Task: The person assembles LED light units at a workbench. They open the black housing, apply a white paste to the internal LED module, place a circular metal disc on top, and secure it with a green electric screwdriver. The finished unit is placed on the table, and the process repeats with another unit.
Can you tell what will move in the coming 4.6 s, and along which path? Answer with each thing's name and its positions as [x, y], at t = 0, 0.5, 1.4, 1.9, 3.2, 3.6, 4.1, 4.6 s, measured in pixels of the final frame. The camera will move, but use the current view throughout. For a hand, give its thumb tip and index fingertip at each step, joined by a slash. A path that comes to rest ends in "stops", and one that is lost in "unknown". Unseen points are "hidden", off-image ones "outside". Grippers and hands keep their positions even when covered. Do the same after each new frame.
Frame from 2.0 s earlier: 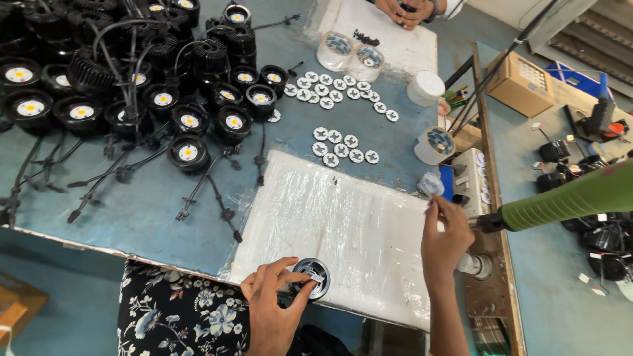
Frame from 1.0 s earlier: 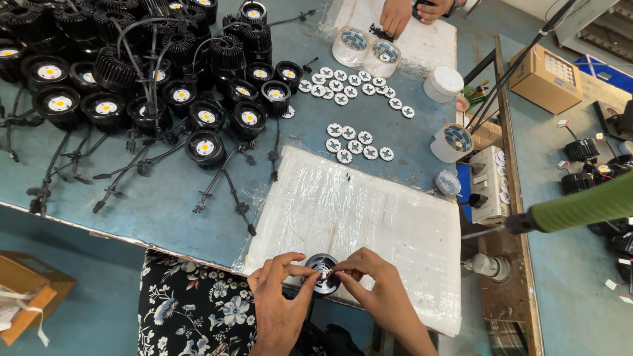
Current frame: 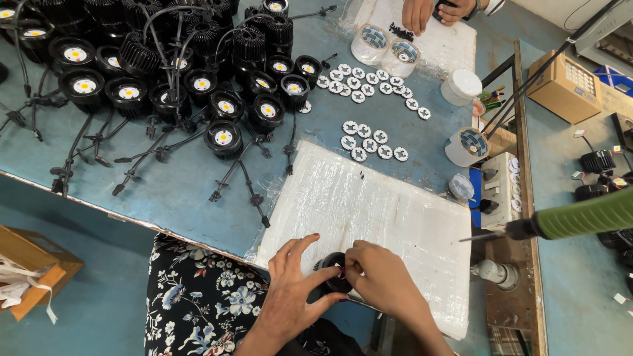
black round LED light housing with cable: [336, 273] [332, 268] [344, 284] [338, 277] stops
small white round disc with cutout: [385, 151] [385, 151] [385, 151] [385, 151] [371, 221] [370, 220] [369, 220] [351, 264]
left hand: [344, 302]/[336, 274] [338, 294]/[331, 264] [342, 319]/[342, 282] [337, 305]/[338, 275] [333, 303]/[336, 275] [333, 302]/[335, 273] [334, 301]/[337, 273] [336, 301]/[332, 257]
right hand: [350, 268]/[352, 271] [356, 297]/[351, 291] [354, 310]/[347, 289] [389, 246]/[385, 234] [377, 227]/[385, 213] [363, 231]/[376, 215] [369, 238]/[377, 211] [356, 284]/[362, 258]

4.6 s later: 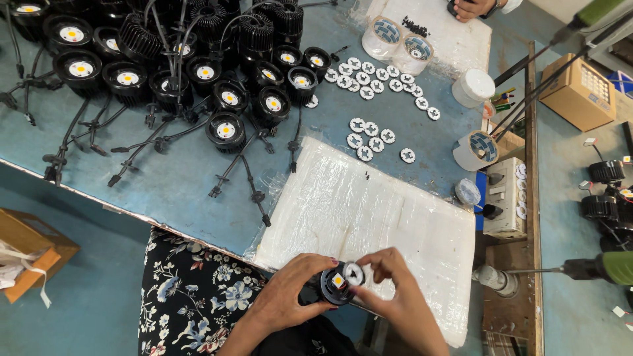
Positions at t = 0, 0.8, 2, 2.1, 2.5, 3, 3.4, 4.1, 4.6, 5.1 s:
small white round disc with cutout: [353, 274] [338, 281] [332, 279] [332, 277] [333, 277] [334, 277] [332, 274] [337, 281] [336, 282] [332, 296]
left hand: [335, 308]/[333, 263] [334, 308]/[332, 267] [329, 310]/[327, 281] [329, 311]/[329, 281] [327, 311]/[332, 281] [326, 311]/[334, 280] [325, 302]/[331, 273] [325, 303]/[331, 281] [321, 304]/[326, 283] [323, 315]/[325, 288]
right hand: [355, 292]/[363, 266] [334, 294]/[348, 275] [333, 295]/[354, 289] [334, 294]/[353, 288] [347, 298]/[347, 283] [350, 308]/[346, 291] [349, 306]/[345, 288] [355, 309]/[346, 296] [350, 313]/[344, 297] [345, 319]/[344, 304]

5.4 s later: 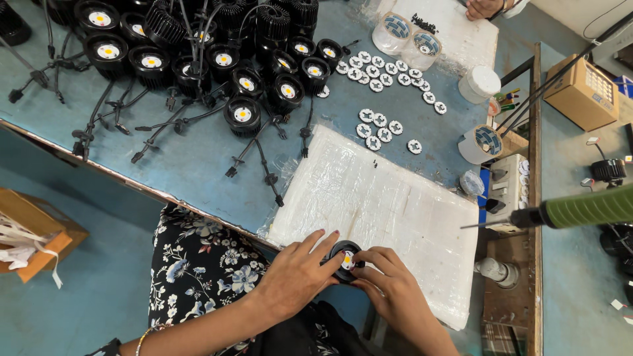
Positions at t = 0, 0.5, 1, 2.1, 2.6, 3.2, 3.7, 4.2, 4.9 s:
left hand: [333, 286]/[341, 254] [337, 277]/[340, 246] [333, 261]/[339, 252] [340, 257]/[352, 240] [341, 258]/[357, 244] [337, 257]/[347, 245] [331, 258]/[347, 248] [332, 264]/[347, 252] [334, 262]/[343, 253]
right hand: [356, 286]/[355, 273] [356, 278]/[355, 264] [354, 280]/[352, 270] [332, 280]/[346, 242] [336, 280]/[344, 244] [348, 274]/[339, 236] [344, 281]/[338, 237] [342, 279]/[339, 233] [370, 155]/[377, 155]

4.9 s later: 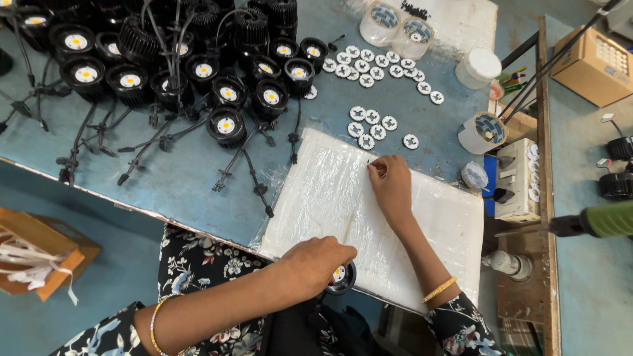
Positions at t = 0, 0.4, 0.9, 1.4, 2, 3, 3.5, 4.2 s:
green electric screwdriver: [608, 220] [608, 220] [608, 220] [608, 220] [608, 220] outside [562, 285] [523, 280]
left hand: [333, 273]/[342, 262] [331, 273]/[337, 265] [326, 283]/[337, 266] [323, 287]/[335, 268] [323, 288]/[336, 268] [333, 275]/[336, 266] [337, 268]/[347, 262] [335, 266]/[345, 263]
right hand: [364, 161]/[371, 159] [366, 165]/[372, 161] [408, 225]/[406, 217] [489, 245]/[483, 238] [495, 267]/[487, 259] outside/[632, 167] outside/[537, 265] [555, 315]/[465, 261]

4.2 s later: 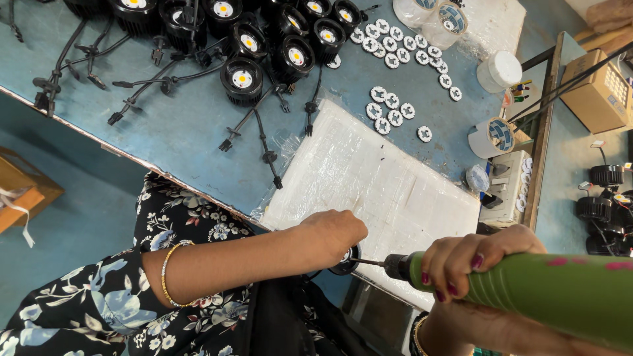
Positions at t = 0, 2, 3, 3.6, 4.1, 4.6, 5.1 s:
black round LED light housing with cable: [343, 258] [365, 210] [365, 210] [365, 210] [365, 210] [364, 213] [355, 206]
small white round disc with cutout: [345, 255] [369, 210] [369, 210] [369, 210] [369, 210] [368, 213] [357, 204]
green electric screwdriver: [544, 287] hidden outside outside outside outside outside
left hand: [338, 246]/[348, 244] [364, 172]/[370, 155] [395, 168]/[396, 161] [391, 280]/[381, 272] [384, 276]/[373, 268] [380, 252]/[372, 214] [361, 230]/[357, 207]

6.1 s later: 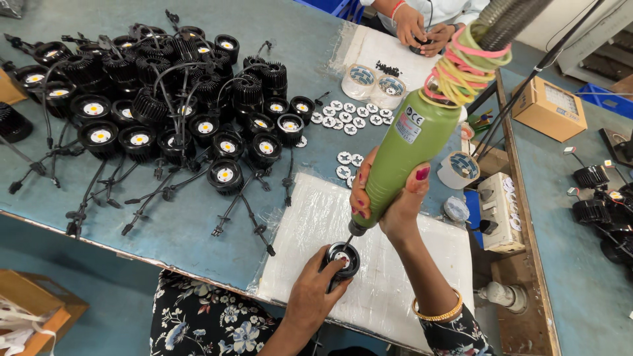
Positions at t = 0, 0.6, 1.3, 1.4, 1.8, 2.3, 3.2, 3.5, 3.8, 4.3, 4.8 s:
black round LED light housing with cable: [341, 261] [342, 263] [348, 269] [348, 269] [348, 269] [348, 269] [348, 269] [346, 265] [345, 264] [348, 270] [351, 269]
small white round disc with cutout: [342, 259] [343, 261] [347, 265] [347, 265] [347, 265] [347, 265] [347, 265] [348, 265] [347, 263] [350, 268] [354, 268]
green electric screwdriver: [408, 148] [444, 163] [575, 191] [574, 191] [594, 183] [583, 194] [573, 191] [554, 188] [546, 183] [554, 195] [532, 215]
left hand: [349, 283]/[342, 260] [349, 282]/[342, 260] [370, 189]/[366, 188] [367, 188]/[364, 187] [374, 247]/[369, 244] [376, 267]/[368, 262] [360, 298]/[349, 255] [352, 292]/[347, 262] [351, 290]/[349, 266] [350, 296]/[349, 249] [354, 297]/[353, 267]
right hand: [436, 173]/[371, 177] [479, 190]/[398, 187] outside/[505, 209] outside/[504, 210] outside/[524, 205] outside/[516, 209] outside/[499, 215] [616, 231]/[486, 212] [605, 225]/[482, 205] [612, 241]/[488, 220] [585, 261]/[463, 233]

